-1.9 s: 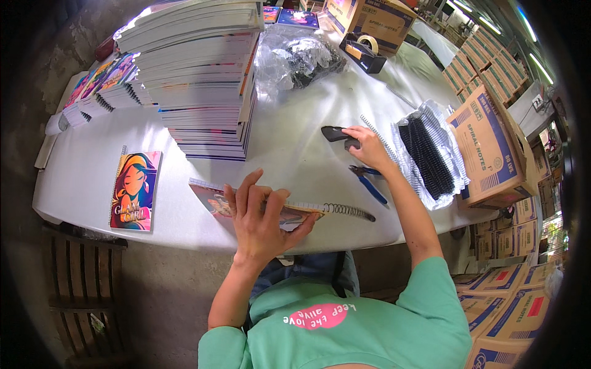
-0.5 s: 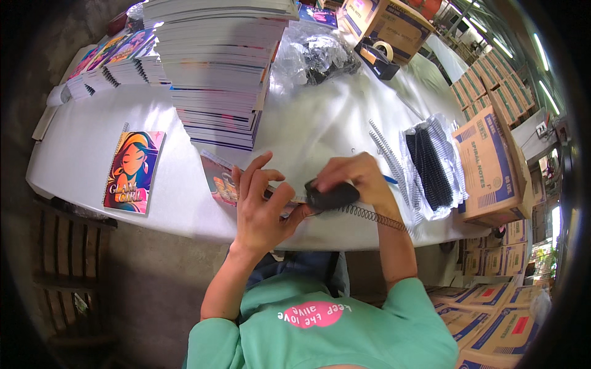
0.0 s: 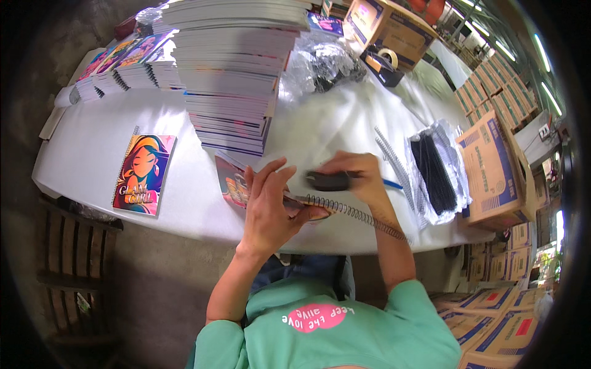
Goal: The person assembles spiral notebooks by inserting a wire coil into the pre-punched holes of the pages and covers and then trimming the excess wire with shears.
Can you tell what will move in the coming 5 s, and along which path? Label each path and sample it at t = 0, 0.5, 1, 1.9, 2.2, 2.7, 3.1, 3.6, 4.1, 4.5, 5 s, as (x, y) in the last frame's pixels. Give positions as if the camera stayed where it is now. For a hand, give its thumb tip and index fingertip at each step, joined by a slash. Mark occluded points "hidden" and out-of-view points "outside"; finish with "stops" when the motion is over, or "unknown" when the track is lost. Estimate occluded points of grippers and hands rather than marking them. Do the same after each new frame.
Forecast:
black rubber pad: (330, 181) (361, 192) (293, 181) (296, 166) (293, 186) (273, 162) (294, 148) (285, 160) (285, 157) (289, 158) (287, 139)
Glam Girl notebook: (263, 192) (287, 207) (294, 208) (304, 206) (304, 205) (305, 205) (306, 204) (309, 204) (314, 206) (319, 209) (310, 197)
black wire coil: (351, 212) (338, 202) (318, 204) (332, 200) (326, 202) (319, 189) (322, 191) (322, 189) (327, 187) (333, 189) (320, 175)
left hand: (321, 213)/(293, 173) (301, 208)/(263, 193) (281, 203)/(254, 189) (288, 194)/(249, 170) (285, 194)/(241, 164) (283, 192)/(241, 159) (274, 175)/(255, 150) (264, 167)/(255, 151) (270, 172)/(256, 159) (275, 169)/(263, 156) (275, 196)/(264, 185)
right hand: (333, 185)/(321, 179) (333, 196)/(322, 186) (314, 189)/(298, 177) (308, 180)/(291, 164) (305, 179)/(289, 165) (294, 169)/(276, 157) (304, 158)/(292, 140) (299, 170)/(282, 157) (305, 166)/(289, 150) (305, 165)/(292, 150) (316, 184)/(316, 155)

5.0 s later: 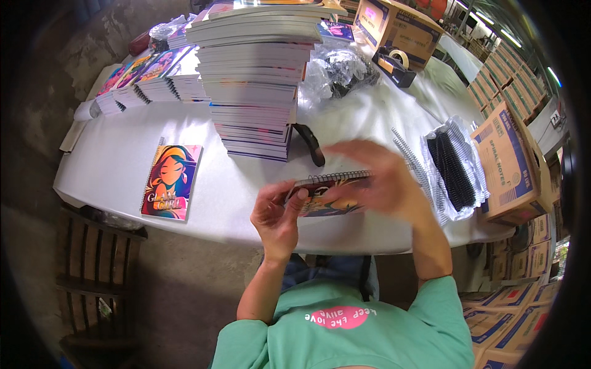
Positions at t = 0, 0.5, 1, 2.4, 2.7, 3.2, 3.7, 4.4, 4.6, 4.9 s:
blue-handled wire cutters: (398, 187) (398, 187) (398, 187) (398, 187) (398, 187) (430, 186) (342, 218) (335, 221) (337, 221) (405, 195)
Glam Girl notebook: (334, 196) (329, 196) (322, 198) (332, 204) (344, 206) (341, 189) (338, 187) (332, 184) (336, 182) (340, 199)
black wire coil: (344, 175) (343, 181) (336, 182) (342, 196) (353, 195) (345, 174) (342, 176) (333, 166) (336, 167) (345, 185)
left hand: (302, 196)/(291, 186) (290, 214)/(282, 207) (282, 205)/(273, 194) (298, 203)/(286, 189) (305, 200)/(291, 186) (304, 196)/(293, 190) (308, 195)/(293, 196) (307, 201)/(299, 189) (309, 202)/(304, 188) (304, 200)/(296, 190)
right hand: (340, 183)/(339, 156) (303, 209)/(300, 198) (293, 201)/(286, 177) (318, 210)/(318, 177) (418, 188)/(435, 173) (425, 189)/(430, 180) (340, 236)/(343, 197) (340, 234)/(337, 201) (342, 232)/(337, 204) (391, 197)/(404, 172)

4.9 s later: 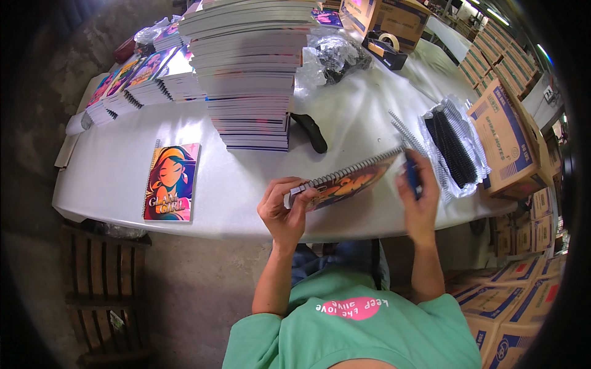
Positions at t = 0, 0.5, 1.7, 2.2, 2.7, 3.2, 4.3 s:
blue-handled wire cutters: (412, 173) (408, 174) (408, 174) (402, 175) (353, 217) (351, 226) (372, 194)
Glam Girl notebook: (346, 184) (342, 189) (337, 188) (318, 163) (324, 168) (317, 180) (180, 180)
black wire coil: (349, 169) (348, 176) (348, 171) (322, 152) (329, 158) (335, 159) (152, 177)
left hand: (309, 188)/(301, 178) (289, 183)/(290, 179) (304, 183)/(298, 171) (290, 196)/(249, 189) (303, 201)/(266, 202) (314, 207)/(302, 210) (145, 193)/(133, 185)
right hand: (397, 177)/(407, 151) (434, 154)/(444, 128) (344, 180)/(340, 149) (395, 187)/(415, 168) (357, 236)/(357, 189) (352, 244)/(338, 214) (201, 179)/(206, 146)

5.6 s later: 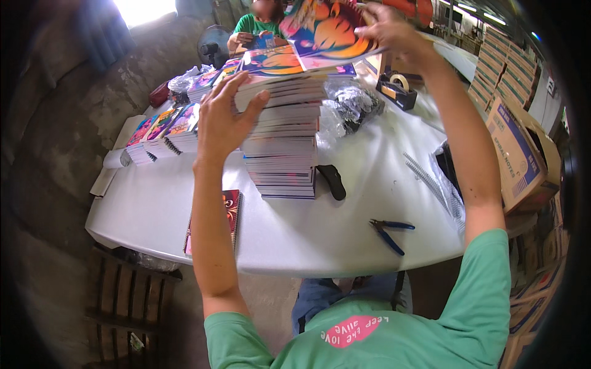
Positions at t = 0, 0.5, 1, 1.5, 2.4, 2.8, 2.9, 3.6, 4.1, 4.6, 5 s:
Glam Girl notebook: (328, 32) (320, 237) (307, 232) (306, 230) (302, 230) (303, 230) (303, 230) (305, 226) (313, 232) (307, 229) (307, 240)
black wire coil: hidden (423, 173) (414, 186) (408, 179) (389, 206) (385, 208) (385, 208) (386, 205) (392, 214) (402, 222) (403, 220)
left hand: (262, 96)/(241, 79) (341, 236)/(340, 219) (338, 232)/(335, 215) (364, 220)/(343, 209) (358, 217)/(349, 200) (361, 217)/(352, 196) (362, 217)/(354, 198) (361, 211)/(350, 209) (360, 231)/(359, 227) (356, 245)/(363, 238) (367, 236)/(358, 231)
right hand: (347, 32)/(345, 17) (367, 245)/(347, 219) (404, 173)/(406, 162) (396, 173)/(397, 169) (370, 212)/(363, 209) (369, 207)/(362, 210) (369, 208)/(362, 211) (372, 205)/(363, 203) (376, 219)/(368, 220) (382, 238)/(372, 233) (380, 239)/(374, 232)

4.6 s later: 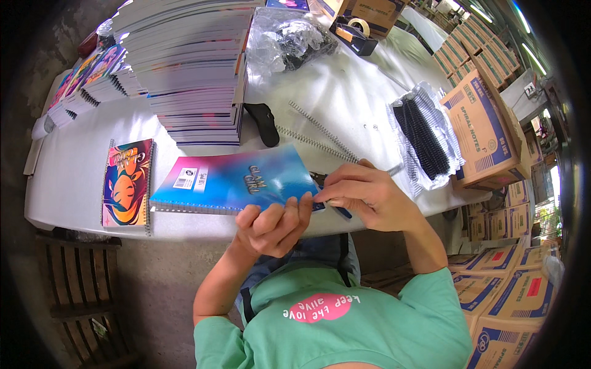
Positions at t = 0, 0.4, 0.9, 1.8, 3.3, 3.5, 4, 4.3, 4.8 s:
black rubber pad: (264, 124) (264, 124) (264, 124) (264, 124) (348, 190) (323, 181) (310, 165) (333, 151) (300, 167)
Glam Girl notebook: (235, 183) (235, 197) (244, 193) (236, 187) (243, 184) (233, 181) (234, 184) (256, 193) (273, 190)
black wire coil: (365, 187) (365, 183) (346, 179) (340, 178) (336, 209) (343, 200) (344, 197) (327, 184) (343, 183)
left hand: (298, 208)/(308, 200) (313, 196)/(302, 190) (298, 177)/(283, 159) (303, 183)/(281, 179) (311, 198)/(281, 195) (309, 201)/(279, 197) (307, 204)/(271, 158) (278, 190)/(236, 172) (285, 189)/(245, 173)
right hand: (334, 204)/(321, 196) (331, 203)/(323, 193) (318, 181)/(316, 167) (322, 190)/(314, 175) (348, 175)/(339, 182) (331, 175)/(319, 176) (303, 161)/(304, 163) (323, 167)/(325, 150) (292, 169)/(293, 162)

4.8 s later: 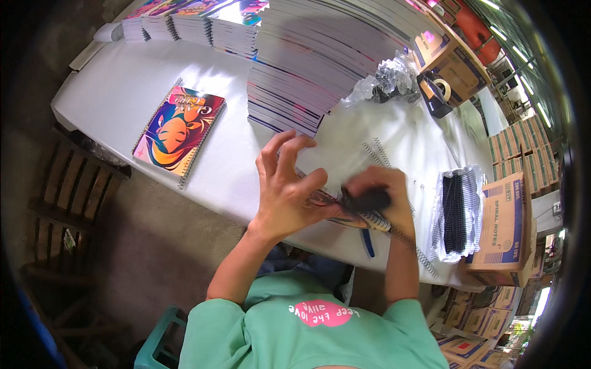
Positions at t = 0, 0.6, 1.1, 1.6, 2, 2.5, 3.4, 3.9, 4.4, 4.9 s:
black rubber pad: (367, 199) (379, 213) (334, 166) (359, 161) stops
blue-handled wire cutters: (367, 237) (367, 237) (367, 237) (367, 237) (367, 237) (392, 232) (291, 279) (376, 221) stops
Glam Girl notebook: (332, 208) (331, 203) (343, 211) (339, 215) (336, 208) (307, 168) (276, 185) (221, 223) (183, 129) (169, 129)
black wire coil: (390, 228) (380, 233) (365, 210) (367, 216) (354, 202) (315, 163) (298, 173) (231, 184) (164, 107) (152, 112)
left hand: (340, 211)/(316, 181) (337, 209)/(308, 174) (334, 197)/(308, 158) (333, 201)/(297, 138) (313, 175)/(298, 157) (283, 188)/(254, 194) (275, 213)/(261, 218) (146, 217)/(156, 201) (143, 141)/(141, 135) (130, 147)/(127, 144)
right hand: (353, 196)/(356, 190) (358, 200)/(353, 193) (343, 178)/(335, 165) (340, 171)/(334, 151) (367, 183)/(376, 155) (381, 235)/(399, 219) (296, 282)/(291, 242) (342, 215)/(353, 179) (225, 106)/(227, 92) (208, 115)/(196, 89)

